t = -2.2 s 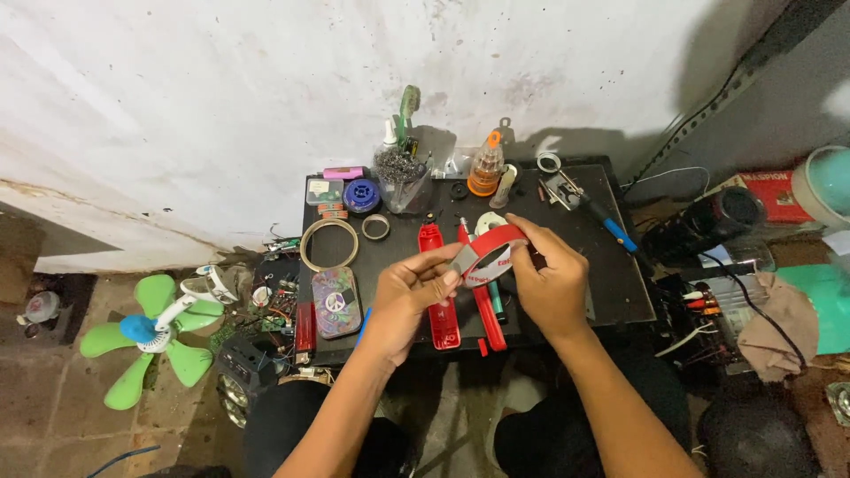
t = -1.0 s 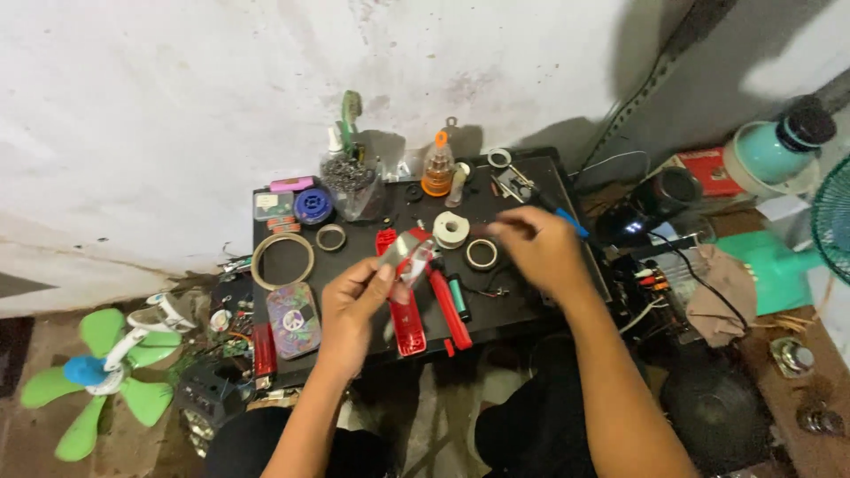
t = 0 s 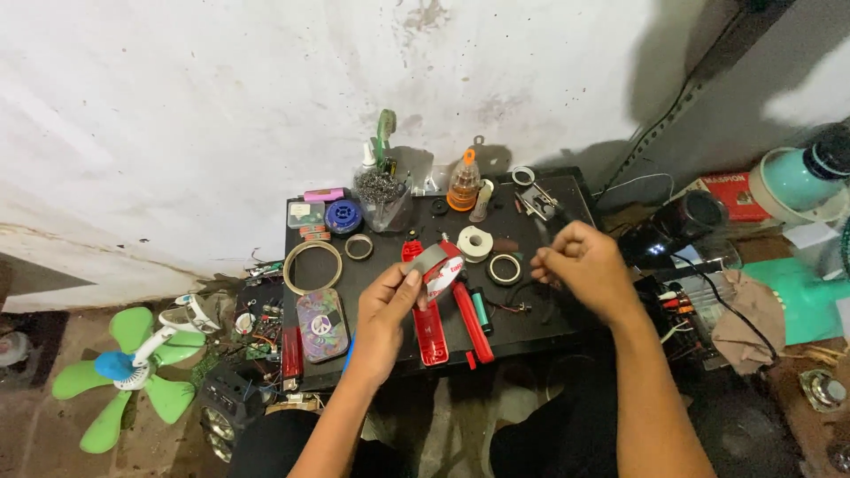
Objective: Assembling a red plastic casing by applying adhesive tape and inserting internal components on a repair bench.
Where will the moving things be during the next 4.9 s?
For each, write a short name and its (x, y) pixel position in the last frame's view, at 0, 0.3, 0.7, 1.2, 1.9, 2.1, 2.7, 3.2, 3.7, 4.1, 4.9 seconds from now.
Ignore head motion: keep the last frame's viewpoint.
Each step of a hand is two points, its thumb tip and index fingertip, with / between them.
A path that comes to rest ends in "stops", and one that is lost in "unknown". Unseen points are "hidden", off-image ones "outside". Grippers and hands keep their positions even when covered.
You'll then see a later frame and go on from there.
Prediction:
red double-sided tape roll: (440, 270) (441, 269) (448, 268) (454, 278) (445, 275) (420, 263) (425, 273) (427, 287) (431, 290) (371, 250) (313, 262)
gray metal cutter blade: (545, 239) (492, 274) (474, 282) (481, 286) (542, 253) (566, 223) (579, 302) stops
short gray tape strip with red backing: hidden hidden hidden hidden (451, 274) (415, 264) (434, 275) (466, 293) (478, 290) (518, 243) (476, 268)
left hand: (413, 272)/(430, 280) (418, 272)/(434, 281) (433, 276)/(448, 283) (454, 287)/(466, 289) (436, 286)/(451, 287) (400, 274)/(415, 277) (420, 290)/(429, 282) (444, 306)/(440, 293) (453, 311)/(445, 296) (361, 257)/(378, 264) (393, 274)/(384, 267)
right hand: (542, 254)/(548, 253) (497, 288)/(500, 277) (482, 291)/(483, 280) (481, 287)/(479, 291) (521, 255)/(516, 257) (576, 233)/(572, 235) (584, 270)/(582, 269) (492, 282)/(485, 280) (492, 278)/(484, 281) (536, 241)/(534, 238) (499, 264)/(493, 258)

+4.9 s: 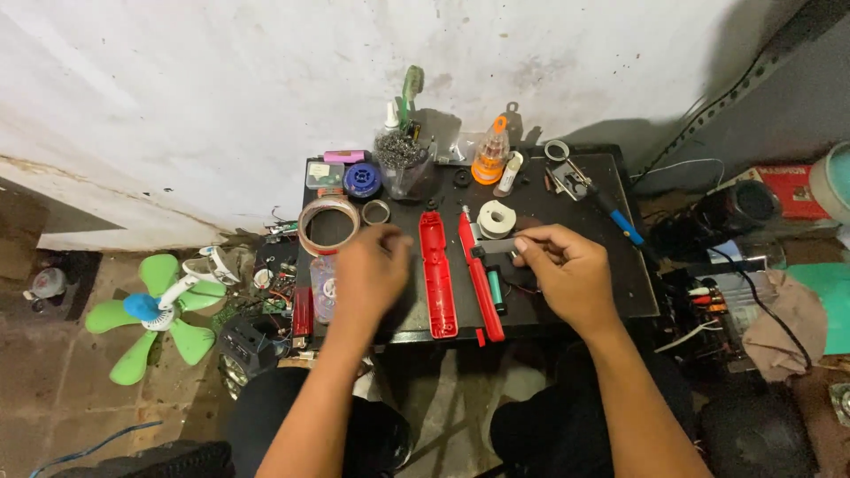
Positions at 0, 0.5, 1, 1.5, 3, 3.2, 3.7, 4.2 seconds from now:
hollow red plastic casing half: (438, 275) (435, 273) (420, 252) (421, 242) (430, 245) (432, 249) (432, 253) (434, 256)
short gray tape strip with red backing: (497, 246) (493, 248) (489, 250) (495, 249) (467, 247) (467, 249) (467, 252) (469, 256)
left hand: (409, 244)/(401, 237) (429, 266)/(418, 259) (414, 256)/(405, 244) (425, 247)/(413, 238) (451, 245)/(434, 237) (457, 247)/(439, 232) (457, 254)/(431, 233) (460, 260)/(436, 238)
right hand: (521, 243)/(516, 236) (515, 245)/(512, 237) (512, 256)/(511, 240) (516, 250)/(517, 239) (481, 254)/(483, 241) (482, 252)/(485, 239) (483, 251)/(484, 241) (480, 252)/(494, 246)

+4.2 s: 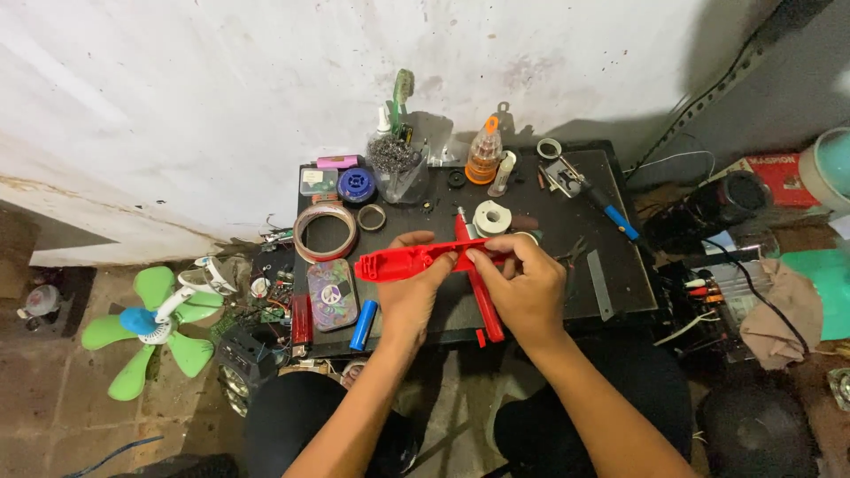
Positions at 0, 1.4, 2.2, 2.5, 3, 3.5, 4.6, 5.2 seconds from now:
hollow red plastic casing half: (430, 259) (434, 257) (430, 247) (429, 247) (435, 244) stops
left hand: (456, 262)/(431, 240) (455, 259)/(433, 239) (466, 263)/(436, 234) (463, 266)/(436, 234) (460, 259)/(450, 236) (461, 260)/(448, 245) (455, 258)/(439, 245) (453, 253)/(440, 241)
right hand: (476, 253)/(490, 247) (487, 260)/(494, 244) (476, 269)/(469, 249) (475, 268)/(469, 247) (470, 262)/(471, 251) (473, 262)/(471, 257) stops

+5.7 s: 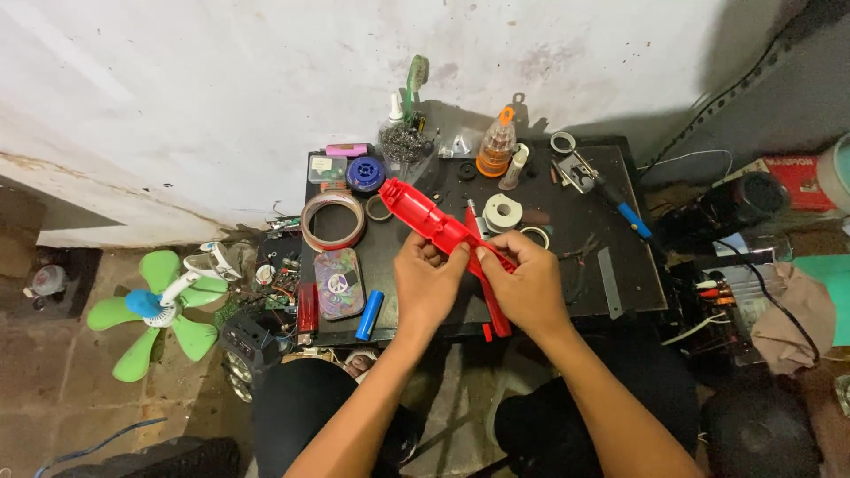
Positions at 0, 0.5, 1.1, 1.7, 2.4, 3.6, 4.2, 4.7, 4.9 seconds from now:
hollow red plastic casing half: (445, 230) (449, 229) (451, 228) (443, 226) (443, 228) (466, 224) (479, 233) (468, 239) (465, 239)
left hand: (467, 245)/(452, 229) (470, 244)/(458, 228) (475, 246)/(459, 229) (477, 246)/(449, 217) (478, 250)/(450, 220) (470, 237)/(479, 228) (474, 247)/(467, 252) (471, 242)/(475, 245) (466, 244)/(473, 245)
right hand: (481, 252)/(479, 252) (479, 252)/(479, 253) (479, 261)/(480, 249) (480, 261)/(473, 241) (485, 256)/(475, 242) (473, 259)/(469, 242) (480, 251)/(484, 240) (490, 257)/(484, 233) (489, 258)/(483, 232)

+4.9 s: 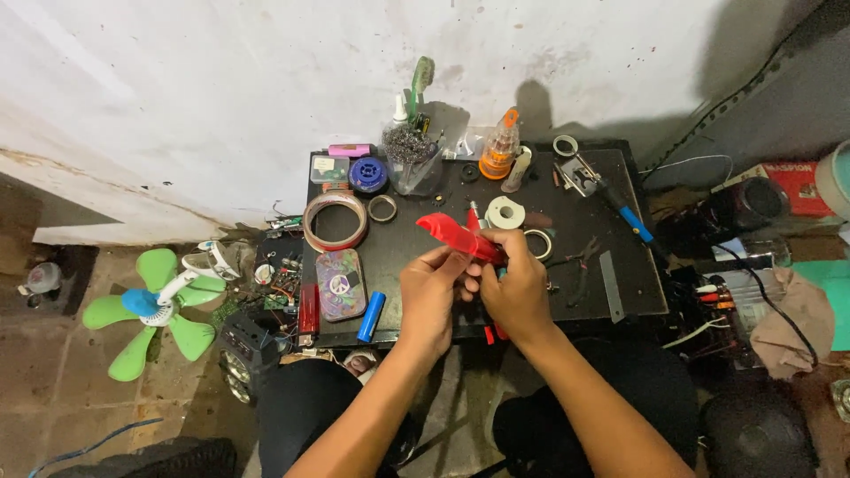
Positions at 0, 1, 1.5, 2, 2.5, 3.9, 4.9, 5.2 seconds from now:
gray metal cutter blade: (612, 287) (612, 287) (612, 287) (612, 287) (620, 285) (556, 250) (561, 244) (558, 244)
hollow red plastic casing half: (469, 242) (463, 239) (477, 211) (451, 204) (452, 205) (495, 222) (512, 230) (515, 233)
left hand: (470, 246)/(476, 247) (471, 247)/(472, 247) (469, 241)/(488, 245) (443, 235)/(458, 231) (444, 250)/(457, 224) (478, 250)/(485, 232) (489, 261)/(496, 236) (488, 264)/(495, 242)
right hand: (492, 261)/(486, 234) (488, 260)/(484, 235) (463, 277)/(461, 249) (604, 288)/(621, 290) (616, 282)/(627, 289) (554, 260)/(558, 240) (556, 247)/(552, 238) (549, 244)/(549, 238)

